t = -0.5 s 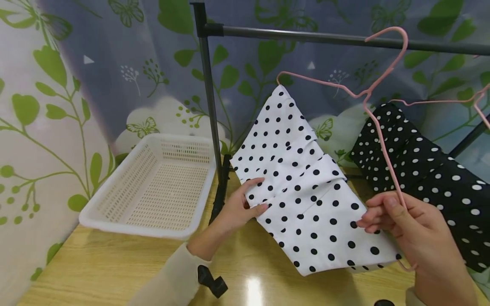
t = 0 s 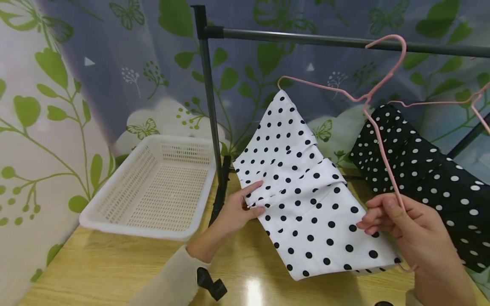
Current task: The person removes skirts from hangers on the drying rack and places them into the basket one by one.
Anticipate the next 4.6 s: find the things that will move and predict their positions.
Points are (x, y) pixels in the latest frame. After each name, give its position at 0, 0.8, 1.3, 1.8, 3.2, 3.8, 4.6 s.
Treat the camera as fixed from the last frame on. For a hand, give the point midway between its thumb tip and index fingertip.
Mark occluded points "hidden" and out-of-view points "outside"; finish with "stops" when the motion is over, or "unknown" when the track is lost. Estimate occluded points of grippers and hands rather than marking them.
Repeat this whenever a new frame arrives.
white skirt with black polka dots: (303, 192) (298, 195) (297, 199) (295, 198) (293, 187) (286, 183) (285, 184)
pink wire hanger: (366, 99) (353, 105) (347, 107) (347, 106) (368, 105) (370, 108) (373, 110)
left hand: (264, 193) (261, 198) (261, 204) (260, 205) (247, 189) (242, 182) (245, 186)
right hand: (371, 201) (363, 203) (362, 204) (361, 204) (368, 202) (368, 204) (377, 204)

